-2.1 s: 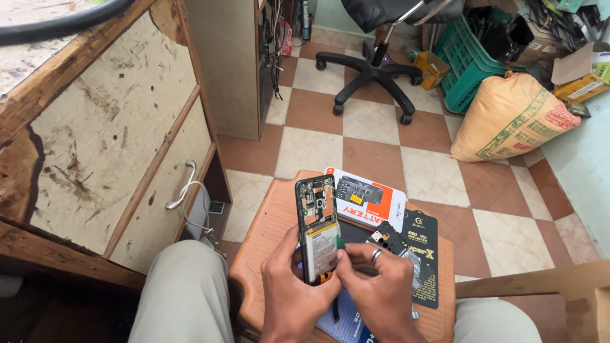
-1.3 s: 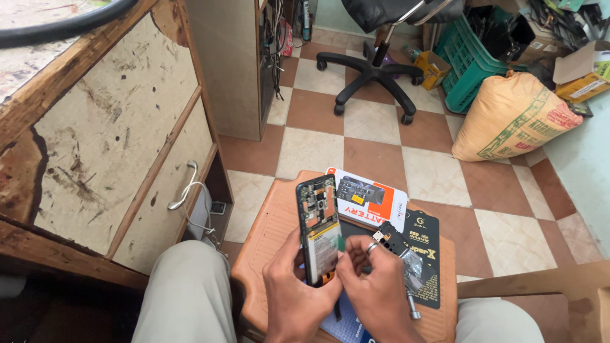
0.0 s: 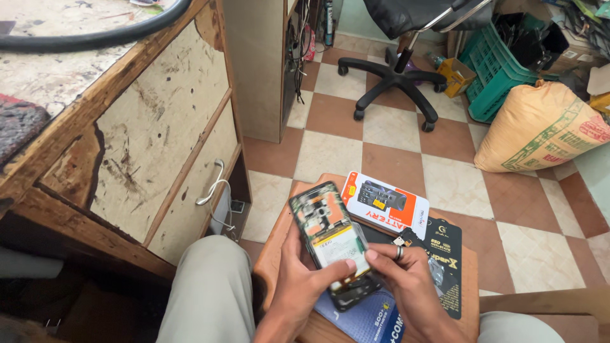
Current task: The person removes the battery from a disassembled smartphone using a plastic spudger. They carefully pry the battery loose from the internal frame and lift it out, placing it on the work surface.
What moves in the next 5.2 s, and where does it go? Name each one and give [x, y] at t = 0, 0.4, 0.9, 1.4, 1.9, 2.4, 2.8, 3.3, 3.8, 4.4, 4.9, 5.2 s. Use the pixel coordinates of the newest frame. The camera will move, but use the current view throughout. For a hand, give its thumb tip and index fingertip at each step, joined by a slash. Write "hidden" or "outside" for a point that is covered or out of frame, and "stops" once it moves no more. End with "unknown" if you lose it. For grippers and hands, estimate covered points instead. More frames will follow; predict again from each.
disassembled smartphone with battery: [331, 238] [332, 251] [336, 253] [334, 252] [334, 251] [326, 240] [328, 242] [325, 236] [317, 249] [302, 242] [310, 243] [313, 243]
left hand: [351, 266]/[330, 223] [358, 284]/[348, 222] [368, 281]/[352, 235] [361, 281]/[352, 241] [358, 268]/[361, 240] [351, 257]/[339, 220] [347, 264]/[339, 222] [326, 269]/[337, 214] [303, 235]/[313, 216] [280, 224]/[289, 206] [297, 224]/[299, 210] [303, 225]/[301, 210]
right hand: [370, 255]/[356, 250] [366, 259]/[362, 248] [346, 249]/[338, 237] [332, 262]/[330, 248] [332, 254]/[334, 248] [320, 257]/[326, 247] [323, 256]/[319, 244] [330, 248]/[332, 246] [326, 277]/[325, 265] [308, 271]/[307, 258] [325, 268]/[318, 257] [330, 277]/[326, 269]

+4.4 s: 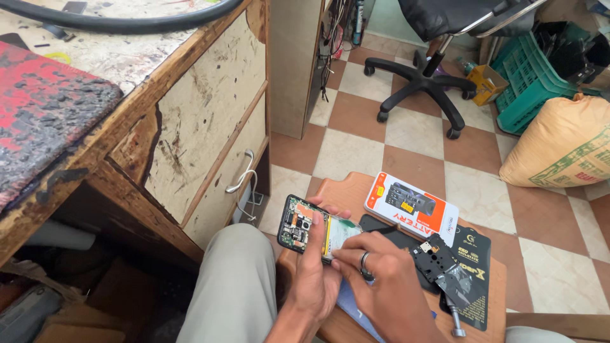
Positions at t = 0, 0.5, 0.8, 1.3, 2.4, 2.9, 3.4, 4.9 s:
disassembled smartphone with battery: [332, 236] [339, 239] [341, 239] [329, 234] [324, 232] [327, 236] [318, 232] [349, 226]
left hand: [313, 216]/[320, 200] [328, 218]/[328, 205] [334, 220]/[330, 205] [316, 214]/[316, 200] [311, 212]/[306, 199] [317, 216]/[313, 203] [324, 240]/[297, 199] [367, 250]/[337, 200]
right hand: [337, 266]/[336, 253] [352, 264]/[346, 253] [356, 273]/[352, 265] [341, 263]/[342, 254] [341, 261]/[344, 253] [359, 275]/[347, 267] [337, 265]/[340, 249] [377, 233]/[389, 197]

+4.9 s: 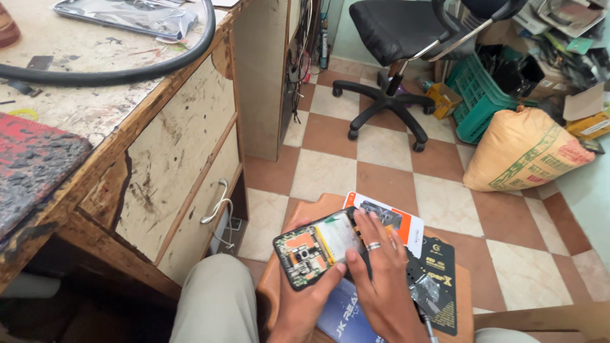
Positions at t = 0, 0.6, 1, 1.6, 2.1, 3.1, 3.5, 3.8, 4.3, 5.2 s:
disassembled smartphone with battery: [323, 247] [340, 254] [401, 276] [385, 293] [379, 296] [373, 289] [375, 295] [368, 295] [367, 294] [362, 303]
left hand: [341, 269]/[310, 223] [357, 280]/[325, 227] [360, 295]/[366, 248] [359, 287]/[362, 273] [369, 291]/[364, 273] [363, 285]/[357, 264] [352, 284]/[361, 272] [349, 271]/[359, 263] [342, 271]/[364, 267] [344, 266]/[380, 272]
right hand: [349, 252]/[358, 216] [370, 260]/[439, 241] [421, 253]/[429, 231] [388, 262]/[398, 229] [377, 264]/[394, 233] [358, 274]/[373, 284] [360, 274]/[364, 287] [354, 281]/[358, 285] [350, 286]/[357, 284] [350, 302]/[359, 302]

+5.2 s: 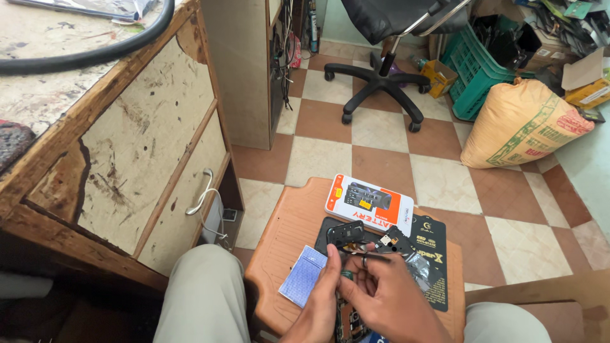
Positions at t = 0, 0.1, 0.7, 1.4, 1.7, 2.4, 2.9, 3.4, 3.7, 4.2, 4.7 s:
disassembled smartphone with battery: [350, 284] [351, 284] [353, 292] [348, 296] [349, 296] [346, 296] [345, 296] [343, 297] [345, 295] [354, 282] [347, 259]
left hand: [331, 248]/[369, 252] [330, 249]/[362, 252] [335, 249]/[360, 264] [329, 250]/[358, 255] [330, 251]/[358, 257] [330, 251]/[358, 257] [327, 250]/[357, 256] [328, 251]/[355, 262] [330, 250]/[356, 262] [333, 245]/[366, 249] [329, 246]/[357, 238]
right hand: [337, 283]/[346, 283] [340, 285]/[352, 282] [340, 276]/[339, 281] [337, 281]/[338, 289] [336, 282]/[339, 292] [334, 282]/[337, 294] [333, 282]/[335, 294] [332, 282]/[336, 296] [332, 281]/[339, 293] [333, 278]/[348, 279] [341, 282]/[343, 272]

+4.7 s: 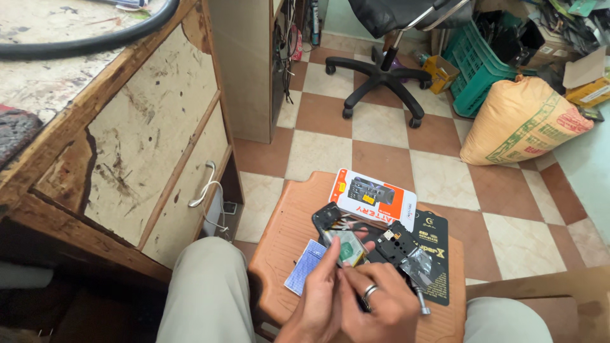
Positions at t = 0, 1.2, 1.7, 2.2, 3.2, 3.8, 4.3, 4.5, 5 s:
disassembled smartphone with battery: [351, 254] [358, 269] [356, 278] [349, 269] [338, 258] [337, 257] [356, 275] [361, 282] [366, 285]
left hand: [334, 241]/[361, 233] [342, 243]/[378, 252] [335, 246]/[374, 248] [328, 238]/[364, 262] [319, 236]/[354, 261] [319, 237]/[358, 262] [329, 239]/[368, 262] [335, 247]/[372, 265] [337, 244]/[372, 249]
right hand: [345, 277]/[348, 267] [351, 276]/[357, 247] [352, 275]/[350, 268] [344, 263]/[361, 267] [329, 265]/[343, 267] [334, 265]/[333, 269] [342, 272]/[345, 277] [346, 278]/[351, 281] [351, 281]/[353, 280]

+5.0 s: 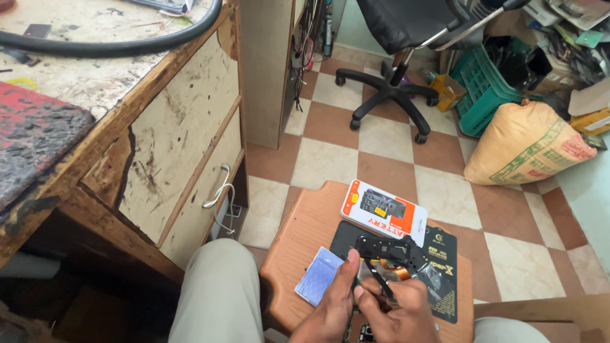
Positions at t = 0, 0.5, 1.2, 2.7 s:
disassembled smartphone with battery: [376, 294] [386, 291] [393, 292] [384, 331]
left hand: [348, 252]/[381, 259] [363, 283]/[381, 272] [395, 245]/[415, 277] [357, 279]/[376, 279]
right hand: [361, 290]/[363, 289] [371, 292]/[370, 284] [392, 277]/[401, 303] [363, 334]/outside

